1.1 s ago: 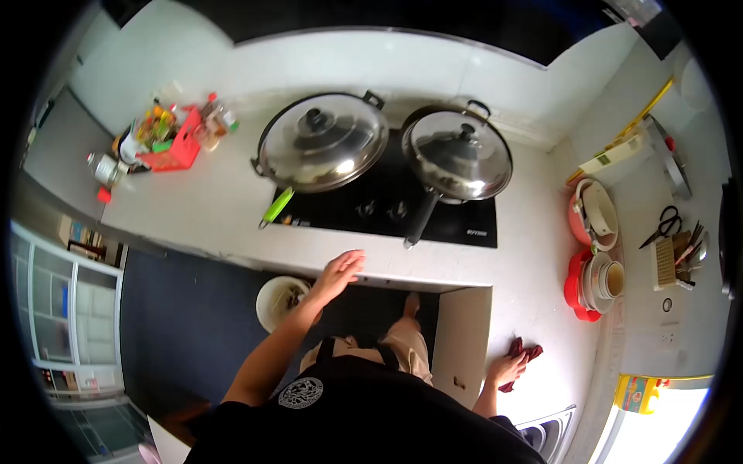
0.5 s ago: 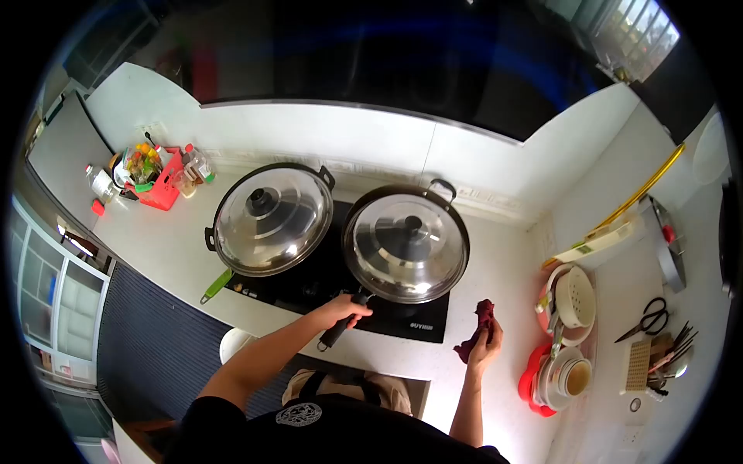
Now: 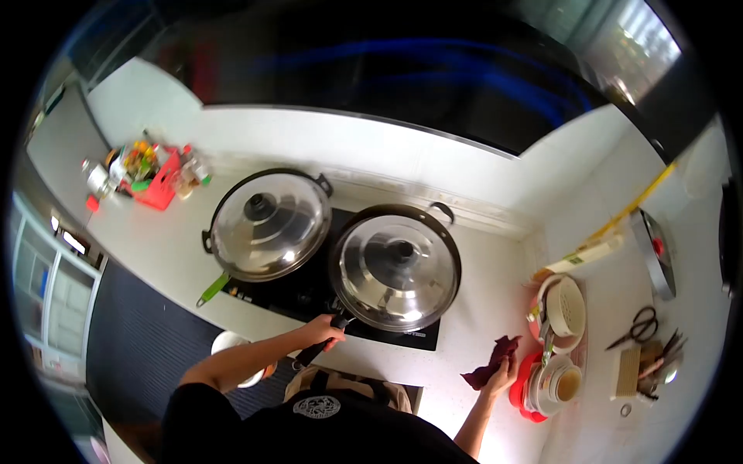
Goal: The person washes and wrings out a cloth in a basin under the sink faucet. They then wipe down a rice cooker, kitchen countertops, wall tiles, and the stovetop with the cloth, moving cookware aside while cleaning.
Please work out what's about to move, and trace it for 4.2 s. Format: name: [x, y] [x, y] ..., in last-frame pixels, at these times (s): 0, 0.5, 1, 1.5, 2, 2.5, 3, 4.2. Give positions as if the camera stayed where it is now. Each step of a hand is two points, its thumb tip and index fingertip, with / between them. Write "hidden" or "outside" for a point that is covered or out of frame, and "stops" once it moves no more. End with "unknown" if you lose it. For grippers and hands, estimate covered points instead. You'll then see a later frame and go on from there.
black-handled wok with steel lid: [395, 268] [287, 283] [138, 254] [148, 260] [164, 252] [171, 252] stops
dark red cloth: [495, 361] [502, 317] [462, 281] [445, 281] [472, 256] [514, 198] [483, 168] [468, 165]
left hand: [344, 339]/[339, 336] [232, 386]/[232, 377] [147, 332]/[145, 335] [167, 311]/[166, 314] [178, 304]/[179, 307] [181, 302]/[181, 307] [190, 341]/[190, 338] [214, 317]/[205, 315]
right hand: [506, 358]/[512, 347] [512, 315]/[518, 305] [475, 271]/[482, 261] [452, 269]/[461, 257] [482, 243]/[488, 233] [524, 182]/[529, 180] [486, 149]/[494, 149] [463, 173]/[463, 170]

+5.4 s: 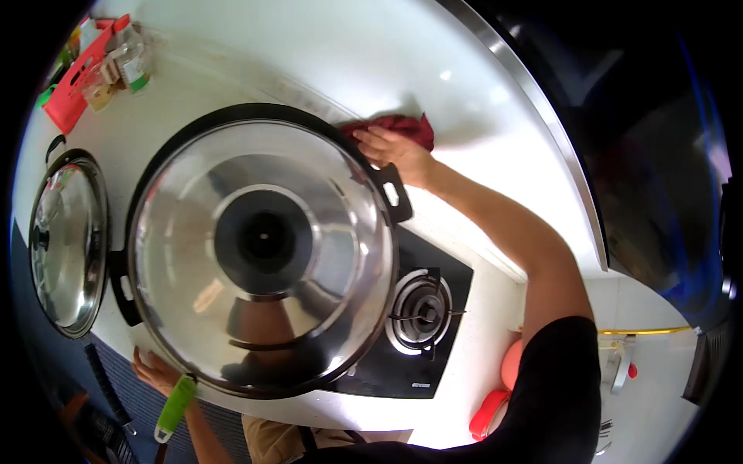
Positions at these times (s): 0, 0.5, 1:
dark red cloth: [392, 131] [506, 252] [418, 160]
right hand: [381, 172]/[362, 161] [498, 263]/[491, 252] [413, 183]/[404, 167]

